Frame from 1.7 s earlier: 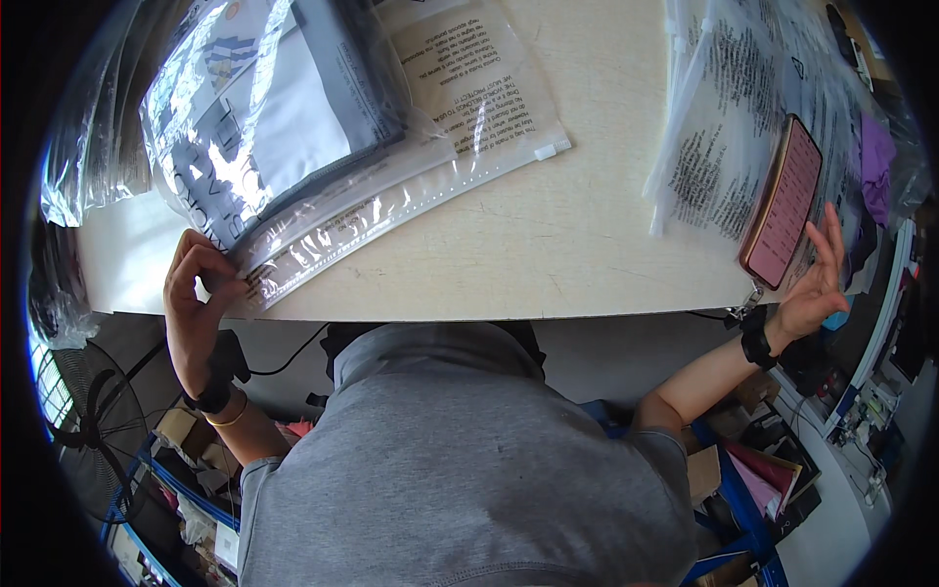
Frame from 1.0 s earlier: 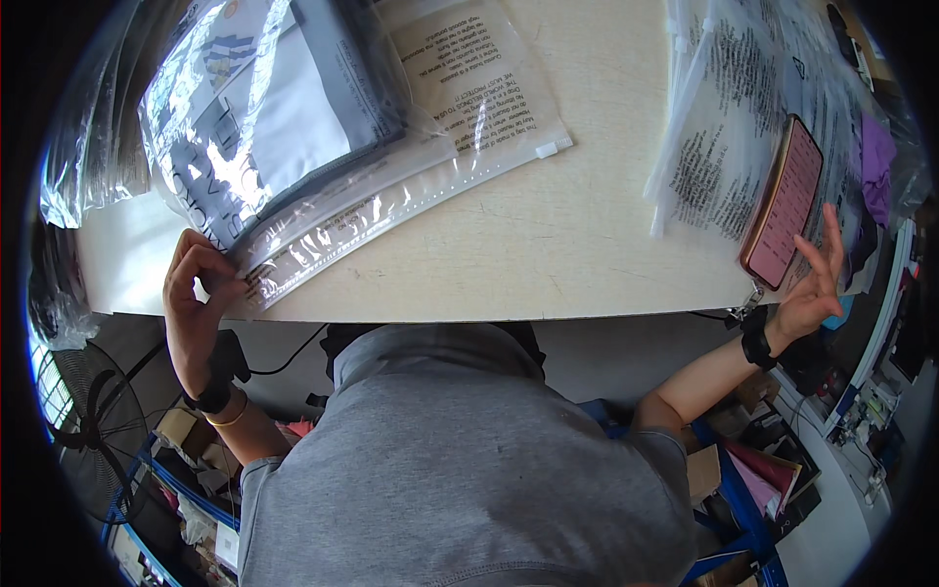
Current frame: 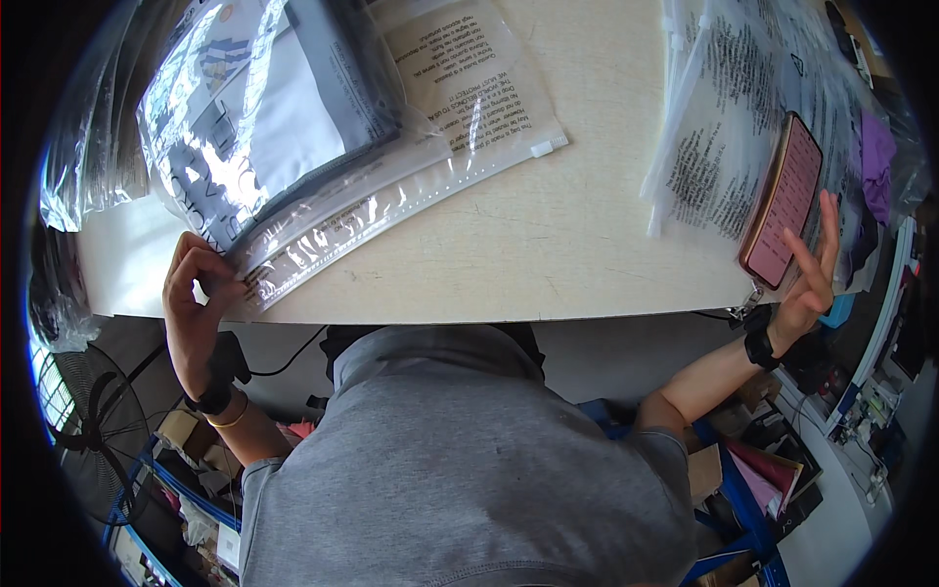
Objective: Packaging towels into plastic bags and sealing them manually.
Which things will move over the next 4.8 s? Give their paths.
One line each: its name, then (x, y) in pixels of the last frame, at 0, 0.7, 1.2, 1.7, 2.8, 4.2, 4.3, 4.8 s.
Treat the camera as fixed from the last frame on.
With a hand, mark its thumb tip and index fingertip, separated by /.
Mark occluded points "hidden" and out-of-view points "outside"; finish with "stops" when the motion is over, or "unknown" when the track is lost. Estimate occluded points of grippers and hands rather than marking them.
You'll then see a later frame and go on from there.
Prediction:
wrapped grey-and-white striped towel: (268, 109) (270, 110) (269, 110) (269, 111) (223, 105) (212, 158) (208, 164) (297, 111)
left hand: (236, 293)/(221, 279) (237, 292)/(221, 279) (237, 292)/(221, 279) (238, 293)/(222, 280) (260, 230)/(243, 224) (294, 341)/(274, 331) (298, 354)/(276, 344) (223, 242)/(202, 223)

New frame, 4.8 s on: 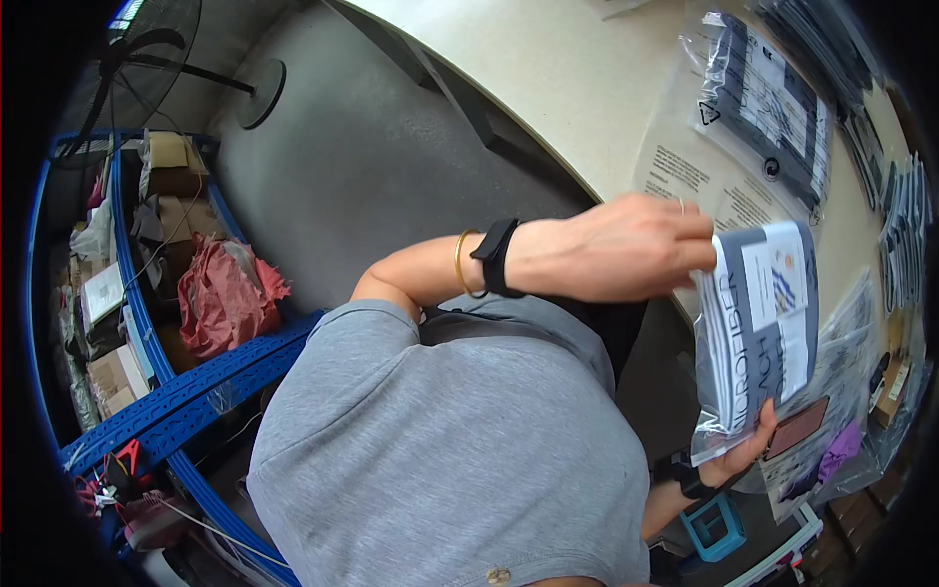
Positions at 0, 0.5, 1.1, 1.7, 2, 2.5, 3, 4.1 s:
wrapped grey-and-white striped towel: (760, 323) (763, 320) (751, 323) (686, 338) (718, 322) (765, 303) (770, 278) (741, 184)
wrapped grey-and-white striped towel: (766, 110) (766, 110) (766, 110) (768, 109) (771, 126) (751, 144) (750, 137) hidden
large clear printed zip bag: (741, 154) (741, 154) (734, 146) (751, 142) (750, 165) (740, 196) (741, 215) (722, 230)
left hand: (683, 303)/(698, 282) (675, 219)/(683, 208) (686, 208)/(694, 201) (727, 177)/(733, 171) (721, 257)/(728, 248) (708, 314)/(713, 305) (711, 386)/(720, 373) (690, 369)/(717, 348)
right hand: (769, 401)/(751, 360) (762, 394)/(754, 354) (755, 406)/(747, 359) (720, 405)/(687, 358) (733, 402)/(727, 348) (743, 387)/(741, 349) (740, 372)/(738, 336) (748, 364)/(747, 314)

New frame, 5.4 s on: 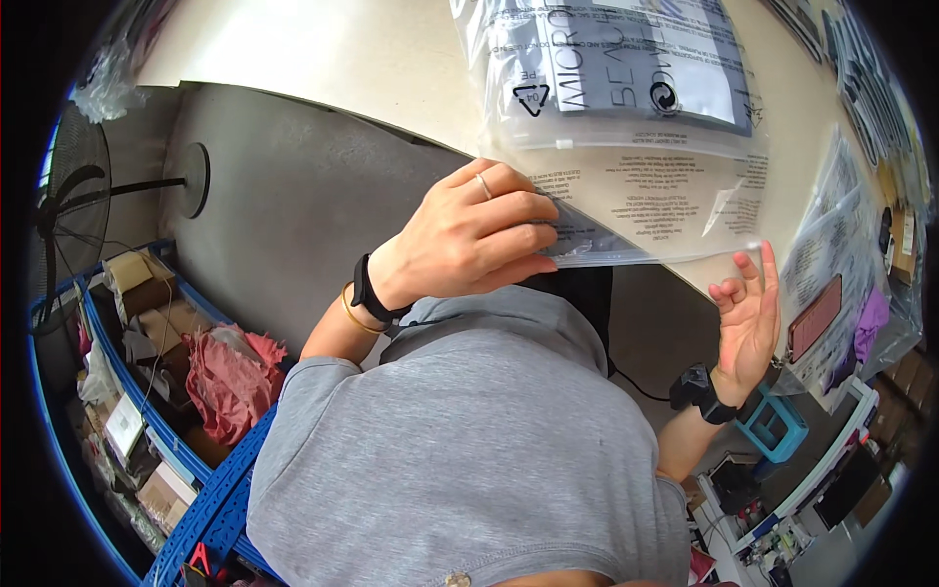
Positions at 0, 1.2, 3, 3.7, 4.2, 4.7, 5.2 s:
wrapped grey-and-white striped towel: (631, 51) hidden (636, 58) (633, 58) (664, 55) (651, 30) (651, 36)
large clear printed zip bag: (638, 110) (636, 202) (681, 130) (677, 125) (681, 109) (662, 101) (663, 104)
left hand: (543, 263)/(540, 237) (793, 247)/(792, 235) (647, 263)/(683, 232) (646, 257)/(702, 239) (669, 266)/(701, 225) unknown
right hand: (776, 281)/(760, 239) (758, 255)/(738, 256) (681, 261)/(692, 251) (678, 262)/(688, 254) (683, 256)/(686, 255) (698, 241)/(689, 245) (710, 230)/(693, 241)

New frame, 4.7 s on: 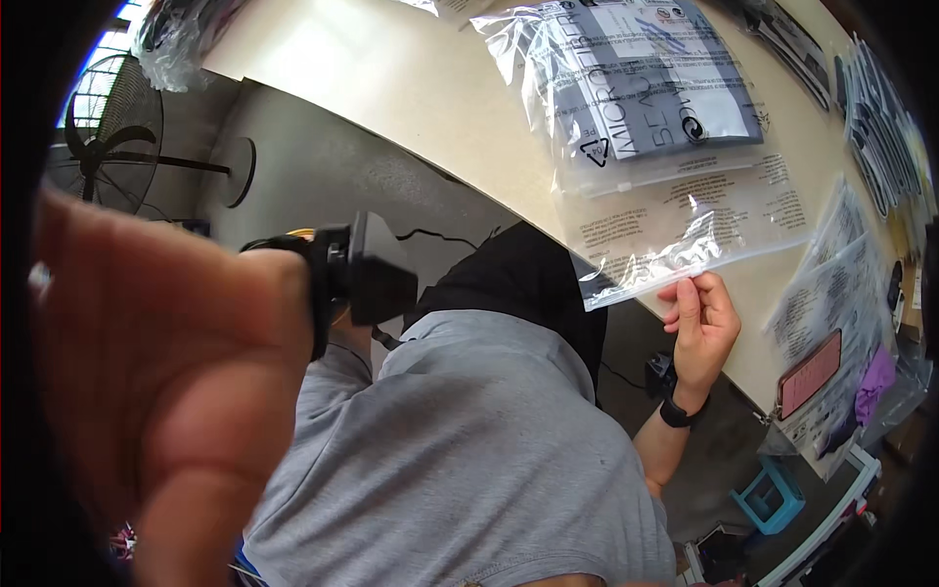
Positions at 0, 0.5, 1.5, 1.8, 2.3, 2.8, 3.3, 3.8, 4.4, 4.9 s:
wrapped grey-and-white striped towel: (653, 81) (658, 89) (679, 96) (676, 101) (679, 115) (675, 113) (668, 106) (689, 137) (728, 163) outside
large clear printed zip bag: (660, 147) (670, 156) (654, 168) (650, 171) (648, 184) (635, 180) (631, 176) (642, 200) (667, 201) outside
right hand: (686, 279)/(678, 284) (699, 269)/(684, 280) (632, 285)/(618, 299) (701, 273)/(661, 279) (711, 303)/(689, 312) (689, 303)/(681, 309) (686, 311)/(679, 317) (709, 363)/(689, 372) (690, 366)/(671, 366) (700, 379)/(679, 352)

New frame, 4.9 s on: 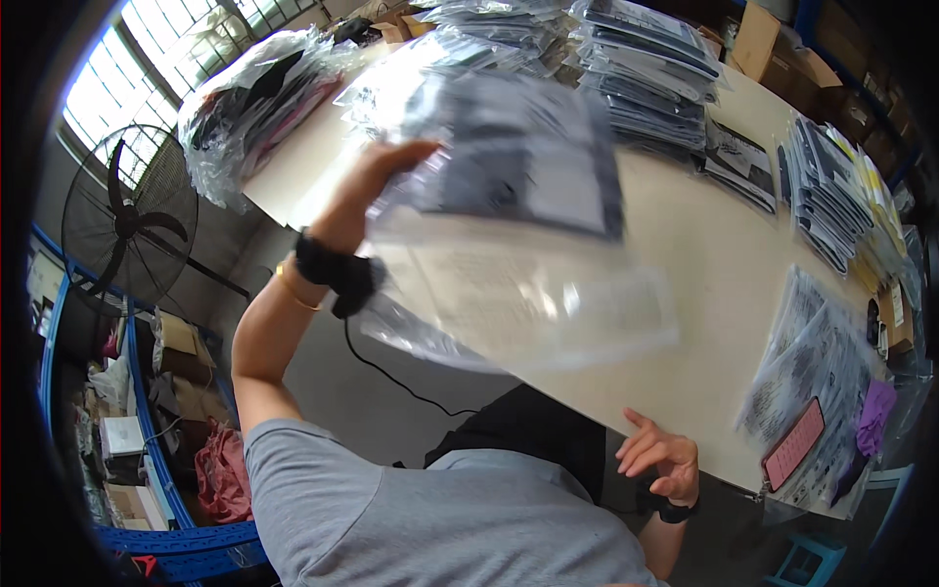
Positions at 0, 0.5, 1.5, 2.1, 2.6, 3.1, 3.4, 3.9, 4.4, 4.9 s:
wrapped grey-and-white striped towel: (521, 154) (441, 61) (461, 59) hidden hidden hidden hidden hidden hidden hidden
large clear printed zip bag: (514, 227) (454, 86) (482, 94) (482, 94) (482, 94) (482, 94) (482, 94) (482, 94) (482, 94) hidden
large clear printed zip bag: hidden hidden hidden (802, 378) (802, 378) (796, 376) (813, 345) (617, 334) (595, 321) (604, 371)
smartphone with pink screen: (794, 443) (794, 443) (794, 443) (794, 443) (794, 443) (800, 438) (821, 453) (829, 464) (783, 507) (783, 507)
left hand: (410, 168)/(433, 148) (375, 76)/(371, 59) (423, 83)/(406, 54) (483, 213)/(495, 166) (662, 345)/(698, 302) (791, 368)/(788, 350) (808, 293)/(811, 270) (510, 301)/(514, 276) (503, 307)/(507, 280) (529, 401)/(549, 371)
right hand: (652, 488)/(635, 472) (655, 478)/(637, 468) (649, 459)/(634, 460) (712, 457)/(738, 438) (765, 454)/(817, 458) (779, 455)/(823, 450) (804, 469)/(833, 471) (820, 464)/(844, 469) (707, 463)/(743, 421) (624, 475)/(648, 415)

